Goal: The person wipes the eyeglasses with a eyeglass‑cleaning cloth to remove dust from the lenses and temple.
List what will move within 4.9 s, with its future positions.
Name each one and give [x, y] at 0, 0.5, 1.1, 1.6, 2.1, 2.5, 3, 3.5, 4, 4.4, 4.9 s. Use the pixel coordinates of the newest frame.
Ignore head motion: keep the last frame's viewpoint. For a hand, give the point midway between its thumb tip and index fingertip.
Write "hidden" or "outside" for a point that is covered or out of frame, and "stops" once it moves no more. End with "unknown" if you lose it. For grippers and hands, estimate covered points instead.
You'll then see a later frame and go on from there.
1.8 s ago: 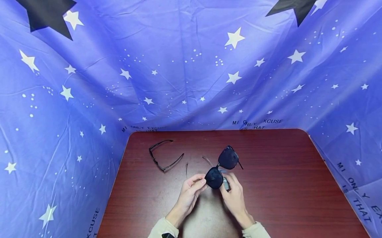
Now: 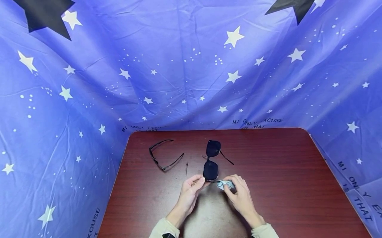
black sunglasses: [213, 160] [212, 160] [212, 160] [209, 159] [205, 158] [212, 164] [225, 177] [223, 175] [226, 178] [224, 177] [226, 180]
light blue cleaning cloth: [226, 185] [218, 187] [216, 187] [222, 187] [239, 175] [233, 170] [240, 165] [241, 173] [240, 165] stops
left hand: [212, 180] [211, 179] [210, 179] [209, 179] [204, 180] [210, 185] [216, 195] [216, 195] [220, 198] [218, 198] [219, 201]
right hand: [229, 184] [222, 184] [220, 184] [226, 185] [245, 175] [239, 170] [240, 163] [242, 170] [239, 164] [241, 169] [239, 167]

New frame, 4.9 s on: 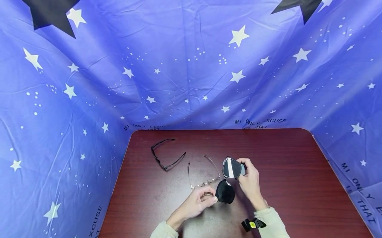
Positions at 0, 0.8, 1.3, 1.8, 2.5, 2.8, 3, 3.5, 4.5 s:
black sunglasses: [229, 180] [226, 177] [232, 187] [230, 187] [230, 187] [229, 186] [230, 186] [232, 185] [243, 159]
light blue cleaning cloth: [243, 169] [244, 172] [239, 163] [230, 168] [231, 165] [228, 168] [233, 163] [233, 165] [259, 196]
left hand: [222, 201] [220, 198] [223, 206] [221, 205] [221, 204] [221, 203] [221, 204] [223, 201] [235, 169]
right hand: [242, 168] [245, 167] [246, 164] [241, 173] [241, 169] [241, 173] [243, 167] [246, 172] [268, 192]

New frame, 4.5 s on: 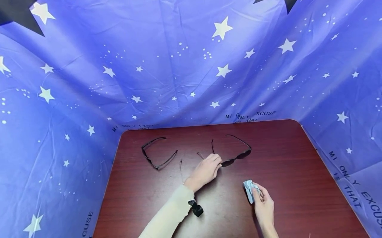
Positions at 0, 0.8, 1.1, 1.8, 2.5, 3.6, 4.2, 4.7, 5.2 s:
light blue cleaning cloth: [251, 190] [246, 192] [243, 193] [237, 193] [237, 194] [223, 184] [208, 181] [204, 183] [203, 185]
thin wire-frame eyeglasses: [192, 173] [192, 173] [192, 173] [192, 173] [196, 180] [197, 179] [204, 176] [205, 178] [207, 179]
left hand: [226, 165] [229, 164] [216, 170] [190, 183] [191, 185] [195, 188] [204, 191] stops
right hand: [259, 186] [254, 188] [251, 189] [245, 188] [245, 189] [229, 182] [211, 184] [207, 185] [206, 187]

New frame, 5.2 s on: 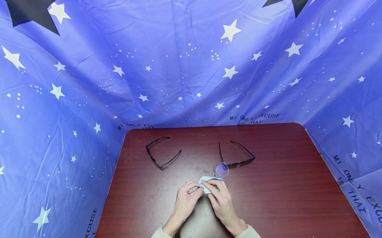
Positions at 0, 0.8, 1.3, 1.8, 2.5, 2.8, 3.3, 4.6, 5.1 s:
light blue cleaning cloth: [208, 184] [209, 183] [215, 174] [209, 182] [209, 183] [211, 179] [219, 175] [230, 167] [221, 175]
right hand: [211, 186] [212, 186] [218, 178] [213, 185] [213, 186] [215, 184] [225, 178] [234, 171] [226, 178]

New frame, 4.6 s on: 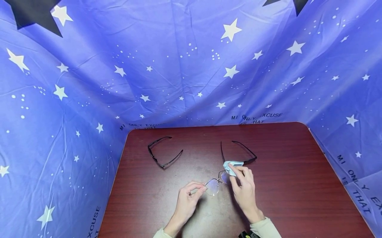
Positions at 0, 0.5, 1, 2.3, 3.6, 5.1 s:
light blue cleaning cloth: [232, 167] [223, 175] [233, 169] [223, 175] [230, 171] [215, 187]
left hand: [212, 190] [211, 189] [211, 190] [209, 189] [215, 196] [213, 199]
right hand: [236, 171] [227, 178] [236, 172] [228, 179] [235, 174] [216, 190]

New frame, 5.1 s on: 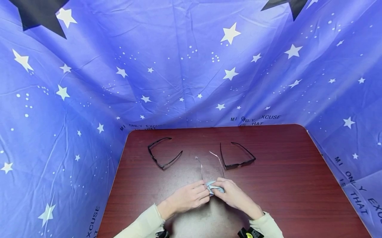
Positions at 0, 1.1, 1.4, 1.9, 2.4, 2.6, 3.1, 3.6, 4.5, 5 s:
light blue cleaning cloth: [214, 187] [212, 188] [211, 187] [212, 188] [213, 187] [215, 180] [220, 181] [217, 183] [218, 183] [221, 183]
right hand: [215, 190] [211, 190] [211, 190] [211, 190] [215, 188] [219, 180] [224, 181] [221, 186] [222, 185] [225, 185]

